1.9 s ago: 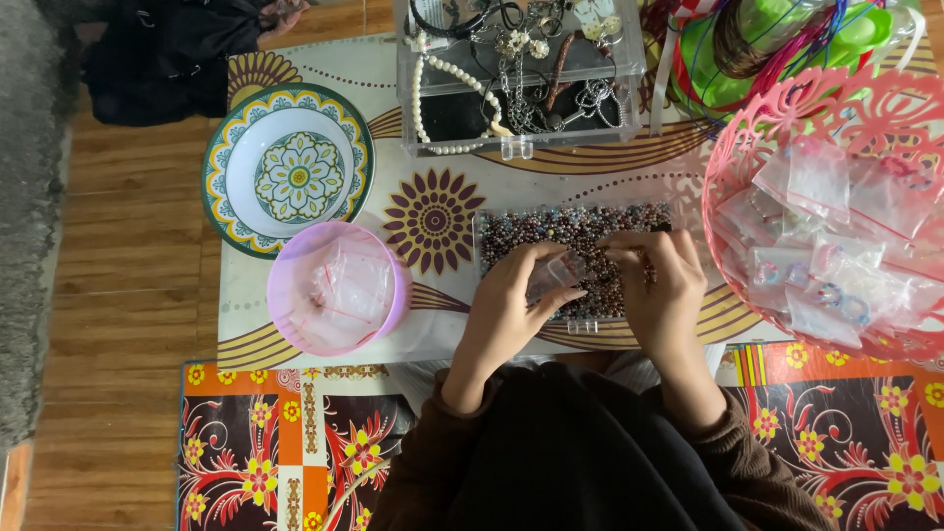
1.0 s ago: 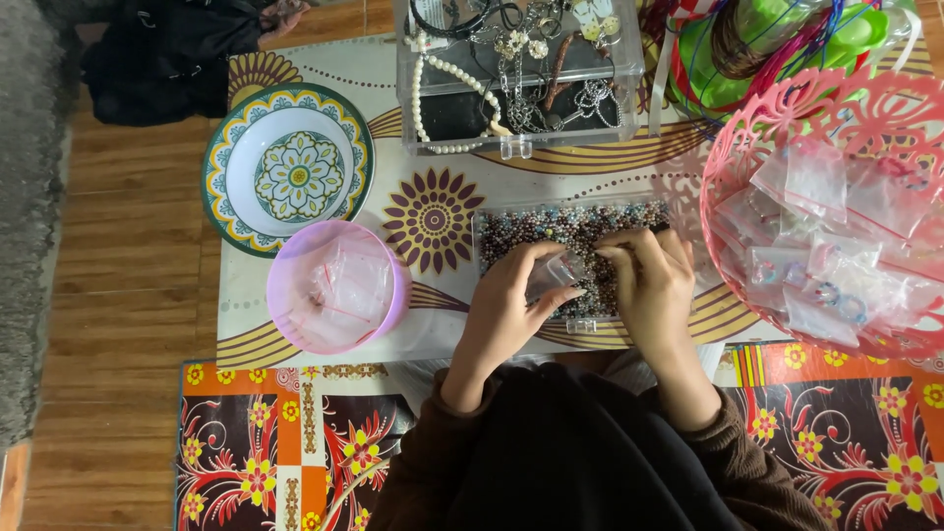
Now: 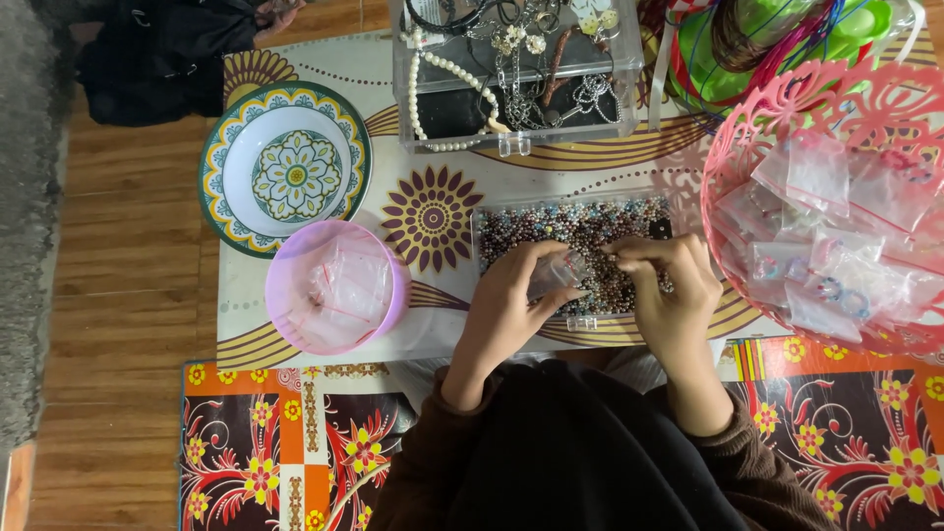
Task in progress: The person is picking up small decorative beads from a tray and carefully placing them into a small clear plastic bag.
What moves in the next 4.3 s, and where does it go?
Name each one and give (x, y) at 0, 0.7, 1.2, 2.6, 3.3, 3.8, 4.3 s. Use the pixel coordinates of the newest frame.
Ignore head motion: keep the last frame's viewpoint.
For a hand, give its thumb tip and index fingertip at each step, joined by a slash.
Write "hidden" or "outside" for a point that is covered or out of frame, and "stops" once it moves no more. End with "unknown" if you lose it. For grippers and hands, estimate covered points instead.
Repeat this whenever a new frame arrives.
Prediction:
small clear zip bag with red seal: (553, 274) (554, 274) (553, 275) (556, 274) (553, 276) (523, 273) (518, 270)
left hand: (583, 292)/(566, 246) (584, 294)/(565, 248) (583, 294)/(567, 248) (586, 295)/(567, 247) (583, 293)/(567, 245) (551, 278)/(537, 236) (542, 280)/(533, 233)
right hand: (617, 254)/(622, 254) (610, 254)/(613, 258) (618, 263)/(624, 260) (606, 249)/(615, 252) (619, 249)/(622, 253) (589, 236)/(600, 233) (573, 268)/(575, 256)

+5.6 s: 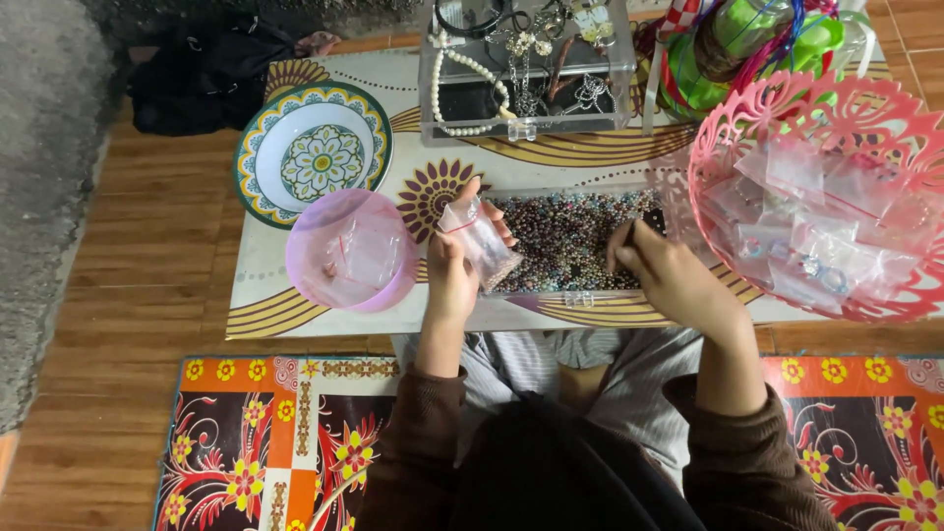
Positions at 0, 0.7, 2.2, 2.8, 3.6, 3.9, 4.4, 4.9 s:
small clear zip bag with red seal: (479, 243) (492, 242) (513, 240) (557, 243) (561, 247) (562, 246) (562, 250) (554, 235)
left hand: (441, 238)/(471, 183) (466, 247)/(501, 195) (507, 257)/(523, 204) (574, 266)/(569, 211) (579, 275)/(575, 209) (580, 273)/(576, 211) (580, 277)/(576, 213) (579, 257)/(565, 200)
right hand: (612, 256)/(614, 256) (589, 279)/(599, 276) (593, 263)/(603, 259) (598, 240)/(606, 241) (592, 255)/(602, 255) (591, 255)/(598, 252) (613, 230)/(616, 230) (582, 250)/(600, 246)

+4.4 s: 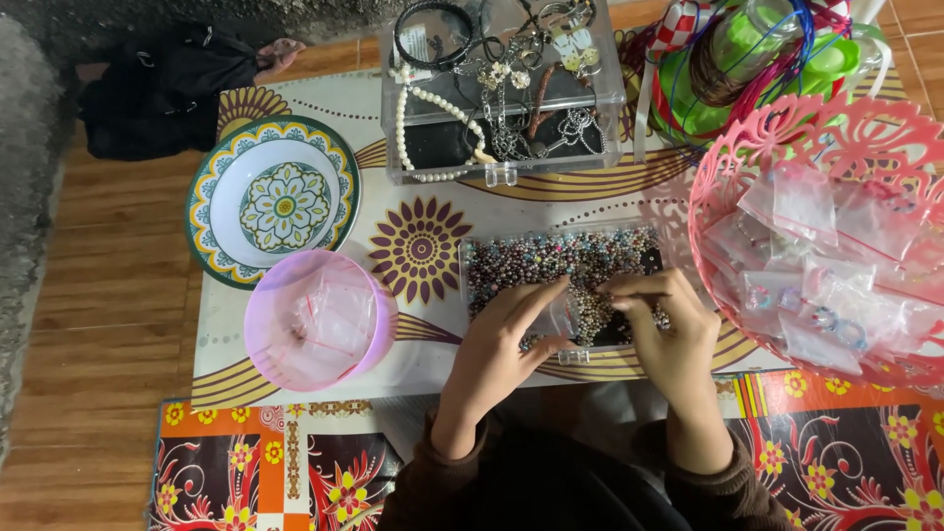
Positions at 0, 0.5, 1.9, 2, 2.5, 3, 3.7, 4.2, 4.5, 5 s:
small clear zip bag with red seal: (553, 316) (544, 303) (554, 316) (553, 314) (557, 325) (572, 321) stops
left hand: (574, 344)/(566, 276) (572, 328)/(553, 264) (579, 339)/(562, 274) (578, 338)/(563, 273) (583, 350)/(572, 282) (592, 339)/(589, 282) (590, 350)/(586, 292) stops
right hand: (608, 294)/(612, 293) (576, 311)/(595, 304) (585, 322)/(599, 314) (583, 322)/(601, 313) (595, 317)/(598, 307) (600, 330)/(611, 321) (609, 327)/(614, 321) (602, 325)/(606, 316) (603, 324)/(613, 322) (598, 327)/(615, 326)

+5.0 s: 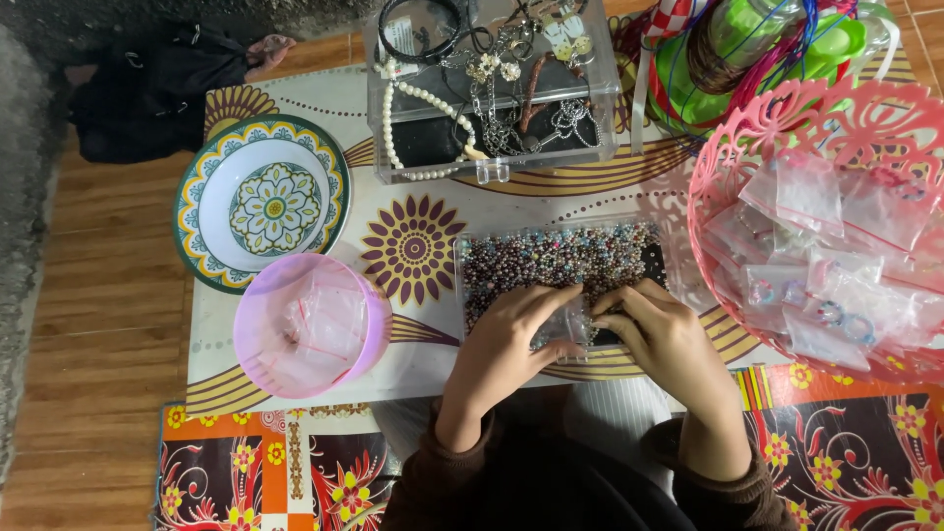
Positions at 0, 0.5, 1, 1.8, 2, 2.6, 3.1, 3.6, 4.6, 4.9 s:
small clear zip bag with red seal: (565, 323) (565, 322) (565, 323) (565, 323) (564, 324) (488, 305) (490, 299) (487, 304) (501, 302) (506, 302)
left hand: (584, 350)/(582, 286) (583, 350)/(581, 285) (582, 349)/(580, 285) (585, 350)/(580, 286) (583, 350)/(580, 286) (496, 329)/(496, 249) (508, 324)/(500, 251) (513, 333)/(487, 260) (535, 323)/(505, 262) (540, 326)/(510, 263)
right hand: (594, 322)/(612, 321) (600, 318)/(605, 307) (603, 316)/(607, 310) (592, 324)/(599, 317) (605, 315)/(610, 305) (613, 283)/(613, 279) (580, 269)/(574, 264) (570, 288)/(552, 289) (574, 276)/(567, 266) (572, 277)/(563, 268)

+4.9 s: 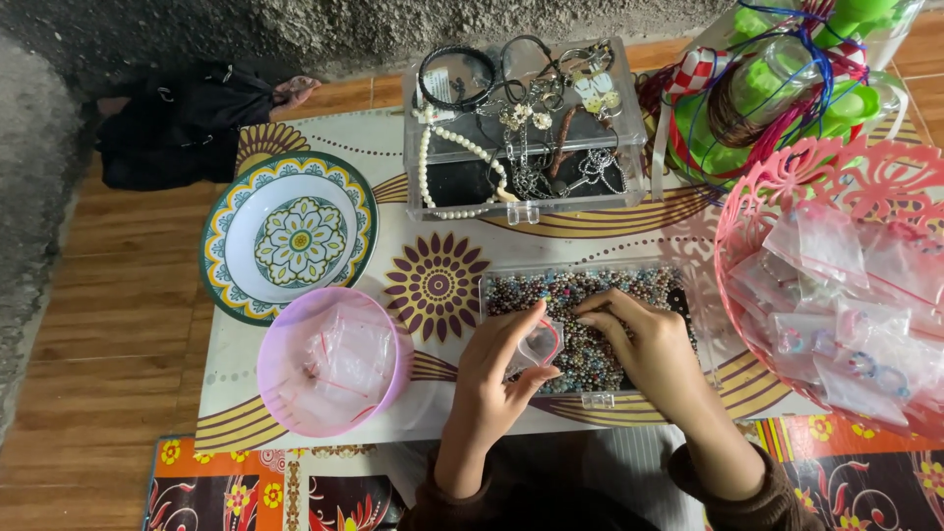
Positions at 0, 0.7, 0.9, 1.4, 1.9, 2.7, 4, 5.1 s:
right hand: (594, 321)/(586, 311) (618, 316)/(612, 306) (596, 343)/(601, 332) (589, 307)/(582, 301) (599, 332)/(595, 319) (604, 334)/(600, 321) (584, 312)/(587, 301) (588, 309)/(603, 309)

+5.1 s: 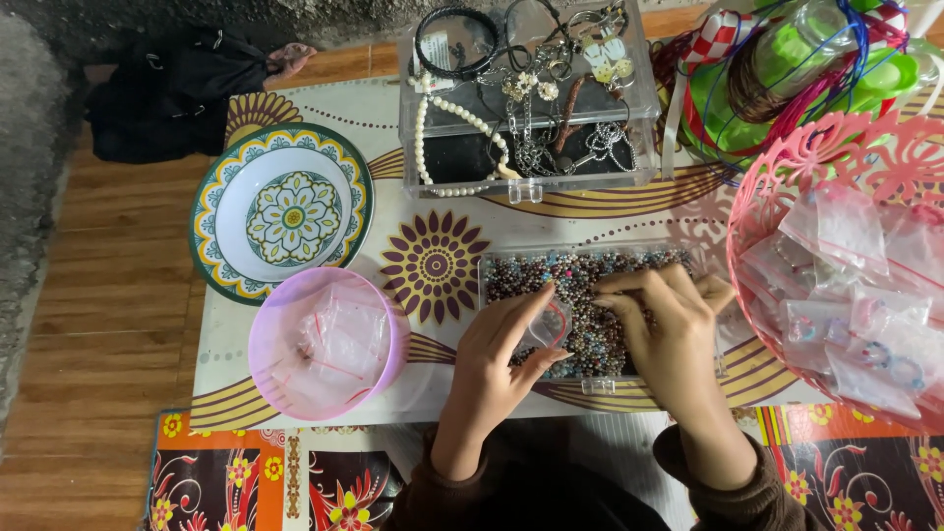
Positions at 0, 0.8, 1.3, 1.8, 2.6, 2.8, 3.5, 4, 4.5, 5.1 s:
right hand: (590, 292)/(606, 292) (596, 305)/(600, 298) (605, 300)/(613, 295) (598, 302)/(603, 297) (607, 308)/(614, 305) (600, 306)/(611, 300) (601, 303)/(609, 303) (601, 301)/(609, 301) (595, 302)/(603, 300) (597, 292)/(607, 284)

